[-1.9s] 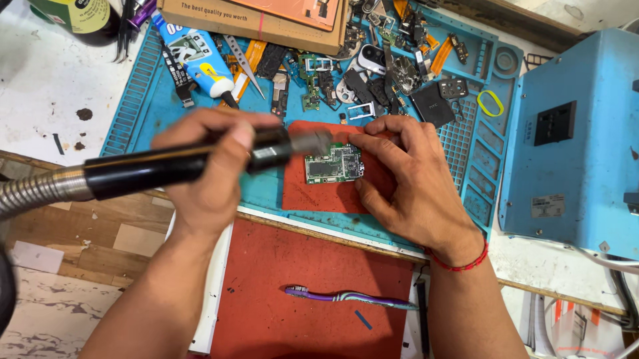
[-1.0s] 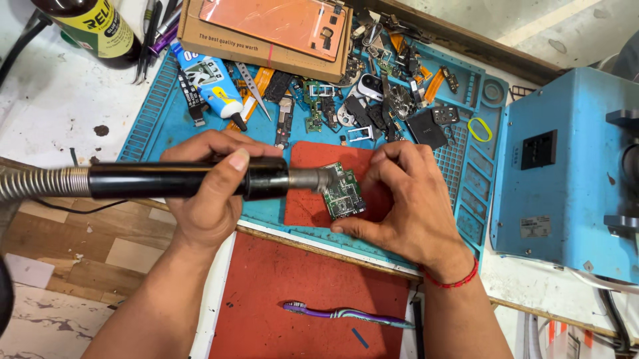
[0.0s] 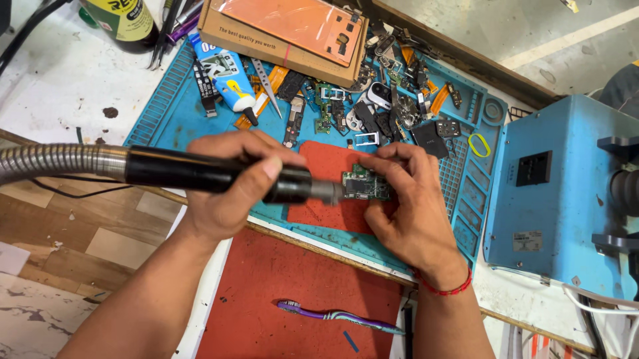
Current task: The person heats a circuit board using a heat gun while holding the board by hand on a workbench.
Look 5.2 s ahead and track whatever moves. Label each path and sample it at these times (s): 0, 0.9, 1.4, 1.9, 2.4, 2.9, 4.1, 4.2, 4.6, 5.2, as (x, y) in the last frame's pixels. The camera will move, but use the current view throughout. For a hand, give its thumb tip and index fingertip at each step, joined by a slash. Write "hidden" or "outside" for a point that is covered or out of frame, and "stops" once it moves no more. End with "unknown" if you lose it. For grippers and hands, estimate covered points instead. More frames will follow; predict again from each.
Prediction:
black heat gun with metal nozzle and hose: (222, 176) (216, 174) (222, 174) (225, 176) (232, 180) (224, 185) (230, 180) (234, 187) (228, 177) (234, 184)
left hand: (273, 163)/(281, 169) (272, 153)/(270, 164) (269, 154)/(269, 162) (266, 150)/(269, 162) (273, 154)/(273, 164) (260, 156)/(267, 161) (269, 159)/(275, 155) (271, 166)/(278, 163) (267, 158)/(272, 161) (269, 161)/(276, 161)
right hand: (380, 205)/(365, 161) (365, 203)/(367, 168) (363, 201)/(369, 168) (364, 202)/(369, 165) (367, 199)/(367, 160) (352, 208)/(381, 181) (359, 229)/(367, 165) stops

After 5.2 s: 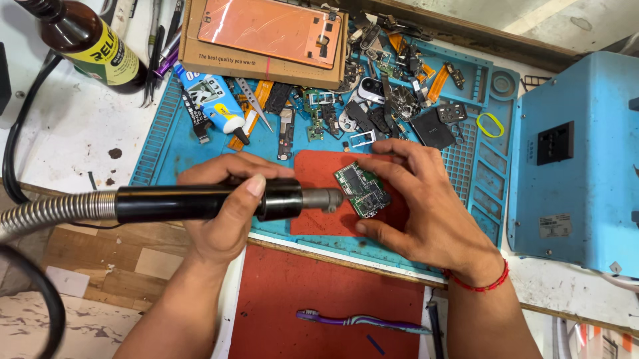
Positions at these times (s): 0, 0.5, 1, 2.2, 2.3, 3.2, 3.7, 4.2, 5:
black heat gun with metal nozzle and hose: (220, 201) (227, 188) (227, 187) (213, 194) (206, 184) (214, 198) (221, 203) (213, 198) (212, 194)
small green circuit board: (362, 189) (367, 190) (367, 190) (353, 184) (355, 186) (367, 211) (359, 211) (359, 205) (357, 197)
left hand: (251, 174)/(262, 172) (254, 157)/(266, 164) (246, 159)/(256, 162) (251, 173)/(264, 170) (247, 160)/(262, 162) (256, 184)/(270, 184) (254, 185)/(263, 187) (236, 176)/(254, 177) (251, 177)/(262, 178)
right hand: (356, 230)/(361, 162) outside/(414, 270) (404, 324)/(413, 245) (373, 207)/(359, 158) (357, 209)/(361, 162) (381, 233)/(396, 185) (377, 235)/(372, 189) (375, 231)/(372, 182) (377, 222)/(375, 174)

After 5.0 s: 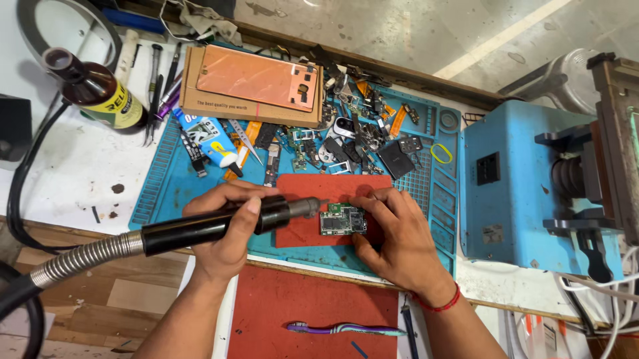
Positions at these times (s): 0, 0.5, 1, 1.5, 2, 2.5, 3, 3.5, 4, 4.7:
black heat gun with metal nozzle and hose: (225, 222) (226, 213) (236, 224) (236, 227) (229, 217) (222, 221) (218, 228) (225, 229) (230, 233) (231, 235)
left hand: (257, 207)/(265, 207) (258, 195)/(268, 195) (263, 203)/(273, 206) (265, 207)/(274, 207) (258, 202)/(271, 202) (263, 207)/(271, 208) (252, 208)/(262, 211) (247, 215)/(257, 213) (254, 214)/(258, 214) (253, 212)/(258, 212)

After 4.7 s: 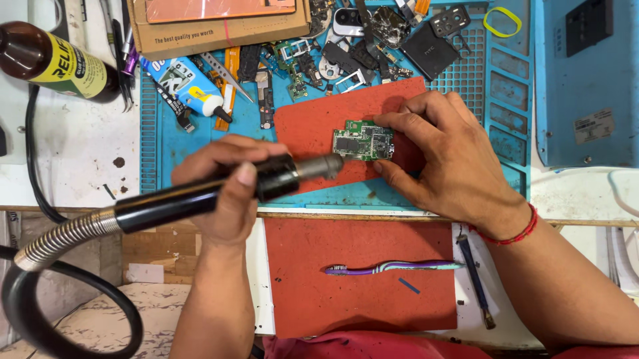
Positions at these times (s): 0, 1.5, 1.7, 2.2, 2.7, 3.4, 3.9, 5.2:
small green circuit board: (363, 143) (358, 138) (353, 143) (350, 146) (352, 149) (348, 170) (351, 173) (346, 166)
left hand: (237, 161)/(248, 159) (245, 170)/(254, 158) (254, 174)/(265, 162) (253, 176)/(265, 167) (262, 170)/(269, 166) (241, 172)/(256, 164) (248, 174)/(259, 167) (250, 171)/(260, 166)
right hand: (380, 168)/(380, 121) (366, 174)/(373, 101) (375, 178)/(368, 99) (382, 179)/(363, 105) (366, 184)/(371, 108) (390, 188)/(383, 137) (380, 189)/(381, 151) (376, 173)/(362, 133)

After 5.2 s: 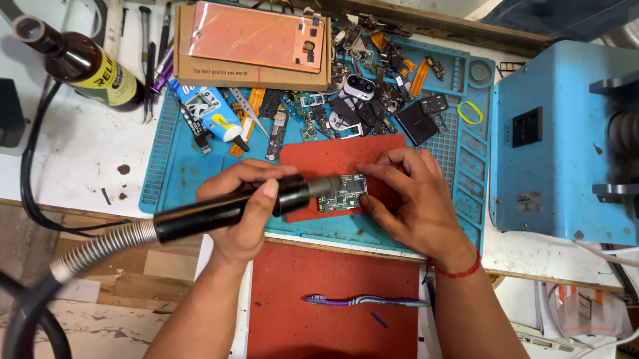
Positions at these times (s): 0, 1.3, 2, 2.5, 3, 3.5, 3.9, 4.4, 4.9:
black heat gun with metal nozzle and hose: (242, 205) (240, 204) (244, 206) (245, 208) (254, 210) (249, 207) (250, 201) (260, 204) (256, 206)
left hand: (273, 184)/(277, 181) (275, 181)/(279, 182) (275, 182)/(278, 178) (271, 182)/(277, 182) (284, 191)/(288, 185) (279, 189)/(283, 187) (274, 180)/(284, 174) (284, 184)/(288, 178) (288, 187)/(290, 179)
right hand: (365, 202)/(360, 168) (370, 197)/(365, 167) (372, 196)/(367, 165) (369, 199)/(368, 170) (370, 197)/(367, 167) stops

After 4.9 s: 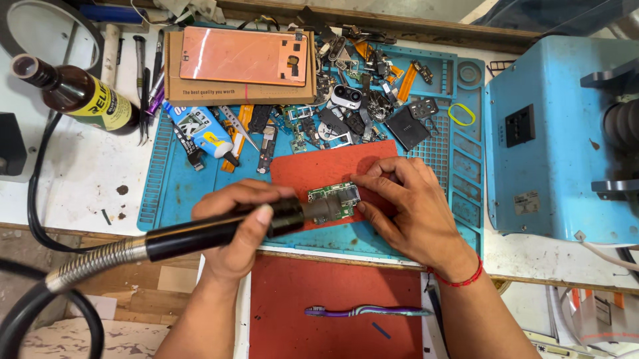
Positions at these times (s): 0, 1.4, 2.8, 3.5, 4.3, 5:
black heat gun with metal nozzle and hose: (236, 228) (228, 219) (217, 223) (227, 222) (236, 235) (230, 234)
small green circuit board: (333, 201) (333, 199) (329, 200) (330, 198) (331, 196) (335, 188)

